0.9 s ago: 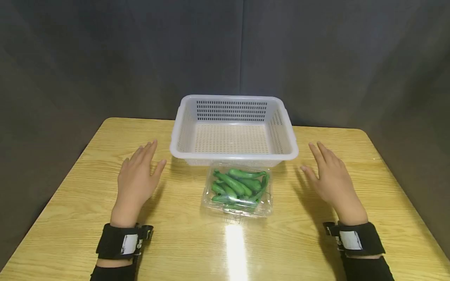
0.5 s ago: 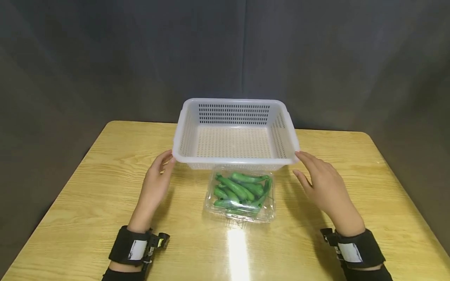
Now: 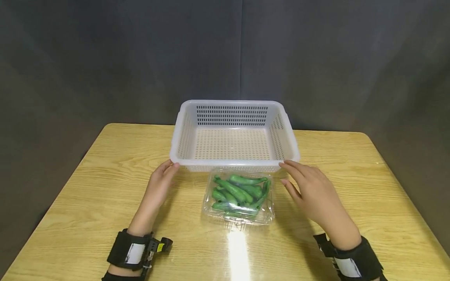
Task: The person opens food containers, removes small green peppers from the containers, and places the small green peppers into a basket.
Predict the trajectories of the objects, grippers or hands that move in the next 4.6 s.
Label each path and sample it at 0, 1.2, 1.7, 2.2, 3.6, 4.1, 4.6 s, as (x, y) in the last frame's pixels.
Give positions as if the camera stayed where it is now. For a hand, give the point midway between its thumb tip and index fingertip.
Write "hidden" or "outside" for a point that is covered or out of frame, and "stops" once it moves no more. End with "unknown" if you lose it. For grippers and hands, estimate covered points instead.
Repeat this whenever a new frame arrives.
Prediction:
left hand: (180, 159) (210, 186) (212, 186) (217, 196) (217, 204) (213, 201) (215, 201)
right hand: (280, 172) (269, 176) (266, 177) stops

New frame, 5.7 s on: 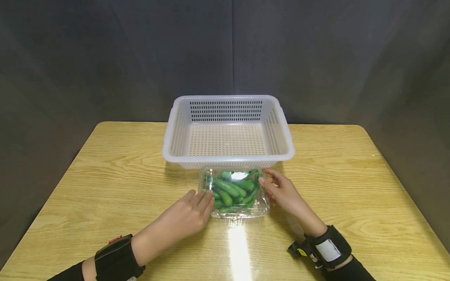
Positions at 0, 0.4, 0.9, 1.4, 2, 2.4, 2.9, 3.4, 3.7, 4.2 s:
left hand: (212, 200) (210, 198) (213, 199) (218, 199) (229, 200) (240, 203) (254, 205) (260, 202) (262, 200) (264, 200)

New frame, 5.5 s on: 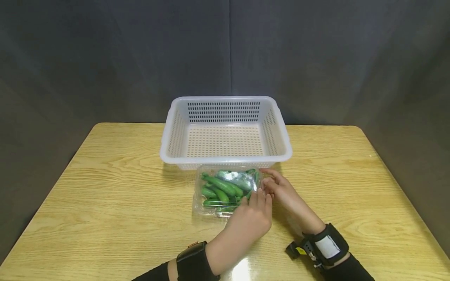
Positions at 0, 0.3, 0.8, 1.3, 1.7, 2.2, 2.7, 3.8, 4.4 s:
clear plastic clamshell container: (229, 191) (229, 191) (229, 191) (230, 191) (230, 191) (230, 191) (229, 190) (229, 197) (234, 207)
left hand: (265, 197) (265, 199) (263, 204) (266, 202) (266, 201) (264, 199) (264, 191) (254, 164) (246, 160)
right hand: (261, 173) (261, 174) (261, 174) (260, 174) (260, 173) (262, 173) (261, 174) (259, 194) (265, 198)

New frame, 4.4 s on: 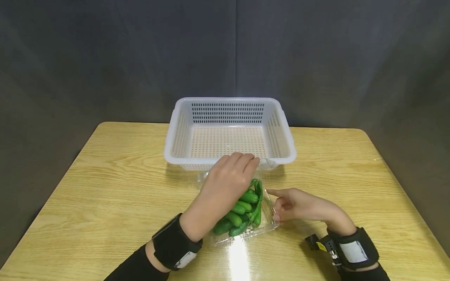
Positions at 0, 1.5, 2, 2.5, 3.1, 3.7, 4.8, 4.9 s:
clear plastic clamshell container: (238, 208) (231, 215) (226, 218) (226, 220) (227, 220) (229, 219) (230, 215) (230, 214)
left hand: (250, 161) (230, 180) (220, 185) (201, 183) (174, 189) (160, 204) (168, 206) (168, 206)
right hand: (268, 199) (265, 189) (261, 193) (262, 187) (261, 183) (263, 180) stops

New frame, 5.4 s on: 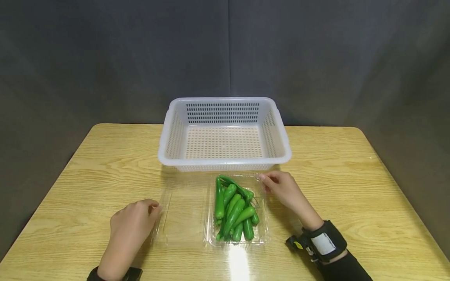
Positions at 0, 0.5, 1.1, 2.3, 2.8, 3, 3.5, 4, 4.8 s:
left hand: (166, 204) (168, 200) (172, 205) (188, 198) (207, 210) (211, 213) (212, 211) stops
right hand: (259, 177) (260, 175) (259, 172) (268, 172) (265, 175) (261, 177) (250, 180) (231, 189) (234, 197)

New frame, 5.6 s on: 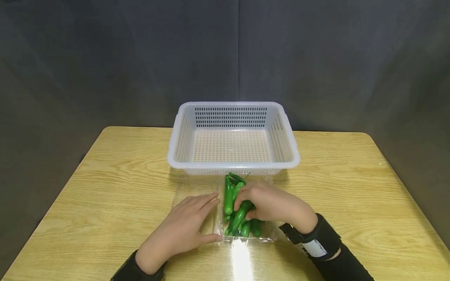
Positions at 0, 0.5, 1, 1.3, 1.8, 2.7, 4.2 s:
small green pepper: (240, 215) (240, 215) (242, 212) (242, 210) (242, 207) (245, 202) (244, 203)
right hand: (242, 211) (244, 208) (246, 206) (246, 205) (245, 203) (249, 198) (247, 193)

